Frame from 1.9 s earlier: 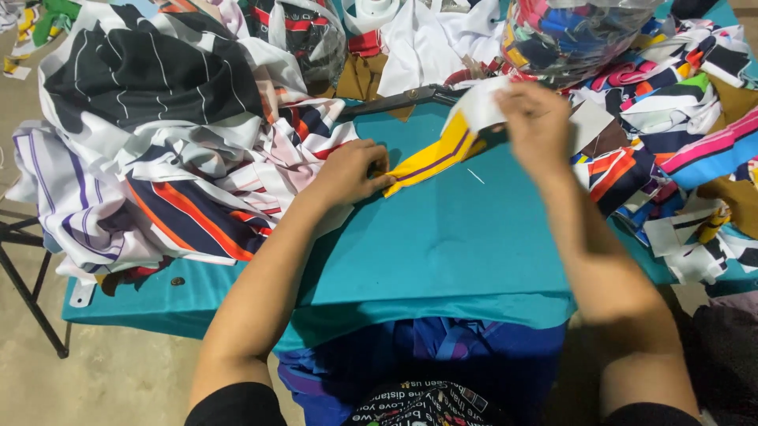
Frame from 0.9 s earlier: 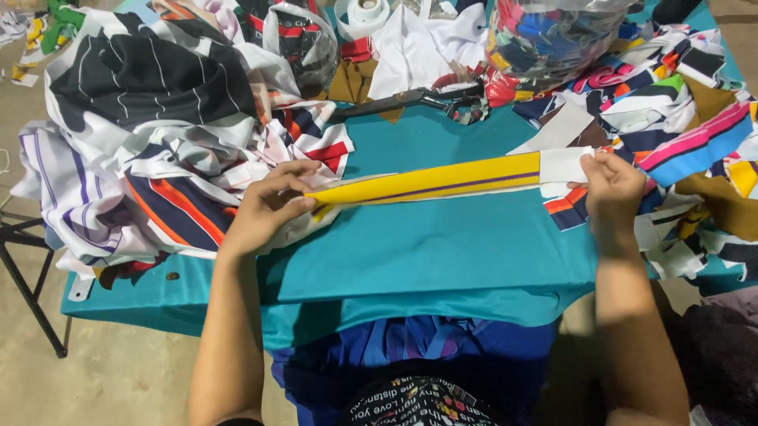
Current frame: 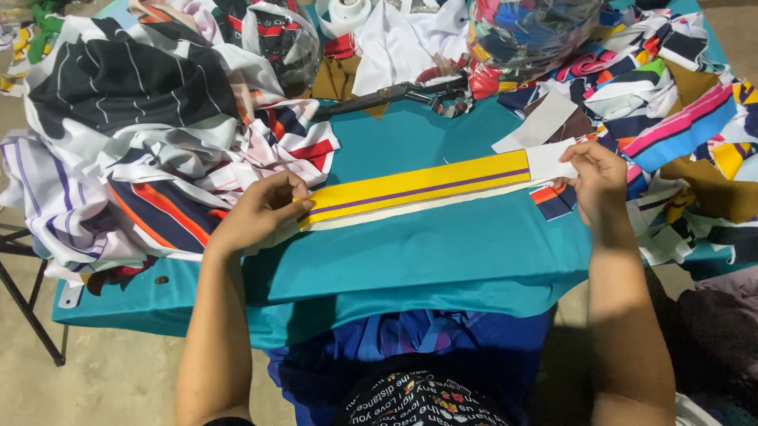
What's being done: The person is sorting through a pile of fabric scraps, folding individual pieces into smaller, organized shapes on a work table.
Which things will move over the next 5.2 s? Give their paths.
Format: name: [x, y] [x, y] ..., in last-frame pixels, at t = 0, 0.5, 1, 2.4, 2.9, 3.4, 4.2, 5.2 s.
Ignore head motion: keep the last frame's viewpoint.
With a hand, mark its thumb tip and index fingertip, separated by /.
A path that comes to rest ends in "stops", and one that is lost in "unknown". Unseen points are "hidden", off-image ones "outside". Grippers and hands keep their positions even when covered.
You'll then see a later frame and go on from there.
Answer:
yellow fabric strip with purple stripe: [432, 185] [435, 182] [427, 170] [437, 181] [450, 180] [404, 193] [408, 192] [372, 220]
left hand: [308, 204]/[308, 200] [316, 213]/[310, 208] [304, 189]/[292, 180] [313, 203]/[303, 186] [324, 208]/[317, 190] [323, 215]/[317, 194] [318, 212]/[312, 202] [347, 234]/[354, 211]
right hand: [572, 152]/[564, 157] [556, 158]/[561, 141] [563, 152]/[567, 137] [569, 139]/[573, 123] [577, 127]/[582, 112] [457, 147]/[456, 121] [333, 200]/[320, 189] [364, 242]/[342, 213]

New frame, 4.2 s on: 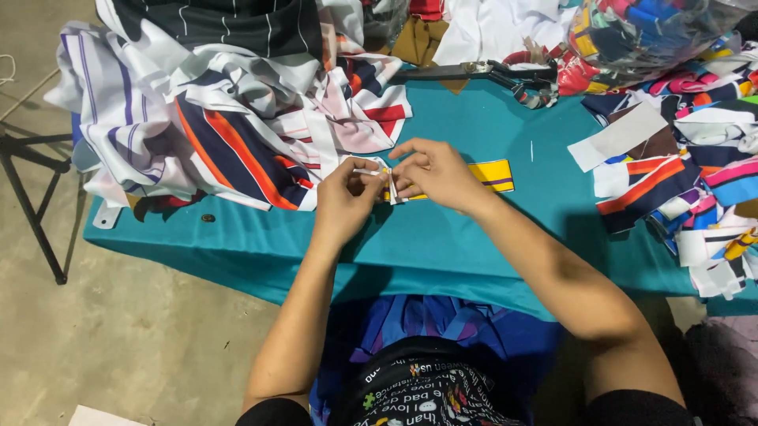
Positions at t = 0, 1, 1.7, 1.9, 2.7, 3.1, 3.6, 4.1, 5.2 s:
yellow fabric strip with purple stripe: [486, 178] [466, 200] [460, 169] [465, 165] [475, 177] [471, 173] [473, 171] [462, 157] [449, 133]
left hand: [386, 180]/[381, 168] [442, 210]/[459, 188] [421, 105]/[421, 97] [429, 111]/[431, 96] [439, 125]/[447, 107] [439, 126]/[447, 112] [441, 126]/[447, 115] [439, 125]/[445, 109] [443, 121]/[456, 104]
right hand: [403, 171]/[389, 157] [447, 221]/[428, 186] [496, 197]/[484, 201] [505, 192]/[492, 184] [511, 238]/[496, 209] [505, 233]/[498, 215] [510, 214]/[506, 206] [468, 141]/[466, 130] [444, 130]/[450, 97]

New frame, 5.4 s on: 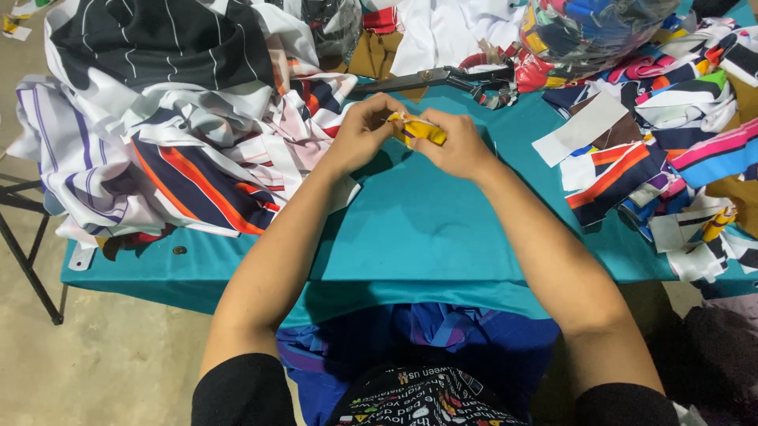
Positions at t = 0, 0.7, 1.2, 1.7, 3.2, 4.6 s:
yellow fabric strip with purple stripe: [417, 130] [422, 128] [423, 128] [425, 127] [418, 158] [423, 122]
left hand: [402, 122]/[413, 114] [406, 138]/[411, 116] [405, 139]/[413, 120] [406, 141]/[410, 132] [404, 121]/[402, 119] [407, 128]/[402, 115]
right hand: [417, 137]/[418, 135] [433, 131]/[427, 124] [440, 130]/[433, 121] [442, 119]/[441, 114] [409, 162]/[414, 155] [428, 125]/[421, 122]

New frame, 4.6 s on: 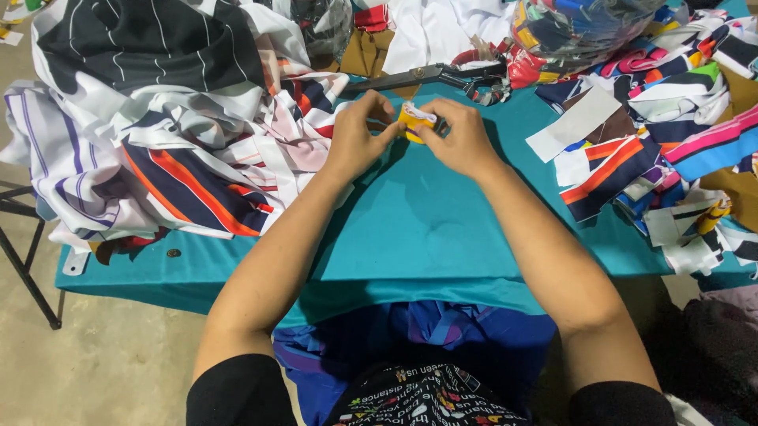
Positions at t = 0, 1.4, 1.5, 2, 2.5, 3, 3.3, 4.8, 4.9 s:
yellow fabric strip with purple stripe: [416, 121] [420, 133] [421, 132] [419, 117] [415, 129] [404, 135] [408, 139] hidden hidden
left hand: [399, 126]/[395, 114] [404, 127]/[407, 125] [405, 127]/[408, 124] [411, 136]/[405, 111] [409, 128]/[410, 127] stops
right hand: [421, 123]/[413, 120] [409, 135]/[410, 128] [410, 134]/[411, 127] [413, 123]/[416, 113] [410, 130]/[415, 118] [414, 134]/[410, 127] [410, 123]/[412, 118] unknown

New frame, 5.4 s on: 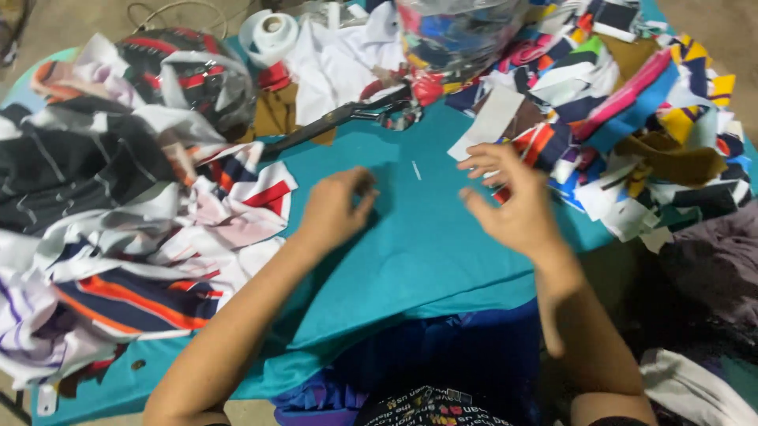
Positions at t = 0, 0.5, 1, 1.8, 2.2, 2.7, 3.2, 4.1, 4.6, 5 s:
brown and white fabric strip: [495, 121] [495, 121] [495, 121] [506, 107] [501, 112] [426, 142] [343, 154] [381, 161] [327, 151] [336, 161]
left hand: [375, 197]/[376, 183] [518, 200]/[540, 208] [477, 145]/[495, 131] [499, 146]/[499, 136] [487, 141]/[489, 142] [359, 125]/[367, 125] [234, 135]/[238, 130] [253, 147]/[308, 145] [302, 183]/[336, 190] [310, 172]/[313, 141]
right hand: [461, 195]/[466, 149] [504, 199]/[500, 174] [571, 215]/[575, 185] [522, 189]/[523, 191] [518, 192]/[518, 184] [515, 192]/[514, 182] [454, 212]/[436, 180] [291, 173]/[275, 163] [379, 72]/[368, 62] [377, 137]/[353, 100]

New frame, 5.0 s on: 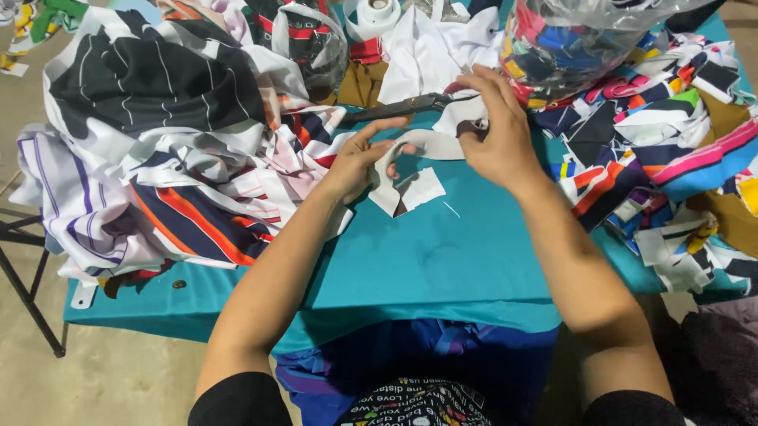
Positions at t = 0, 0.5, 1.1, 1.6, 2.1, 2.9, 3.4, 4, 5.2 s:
brown and white fabric strip: [426, 144] [405, 159] [396, 161] [394, 152] [405, 132] [445, 167] [412, 157] [433, 156] [411, 146]
left hand: [395, 148]/[405, 120] [394, 133]/[401, 102] [367, 125]/[375, 105] [335, 115]/[347, 91] [295, 49]/[299, 28] [279, 53]/[283, 29] [382, 88]/[394, 57] [411, 155]/[437, 109] [387, 121]/[391, 147]
right hand: [472, 131]/[463, 90] [398, 140]/[405, 141] [391, 190]/[379, 185] [434, 215]/[418, 199] [508, 255]/[496, 248] [611, 232]/[614, 259] [457, 152]/[442, 148] [450, 129]/[415, 161] [424, 179]/[415, 147]

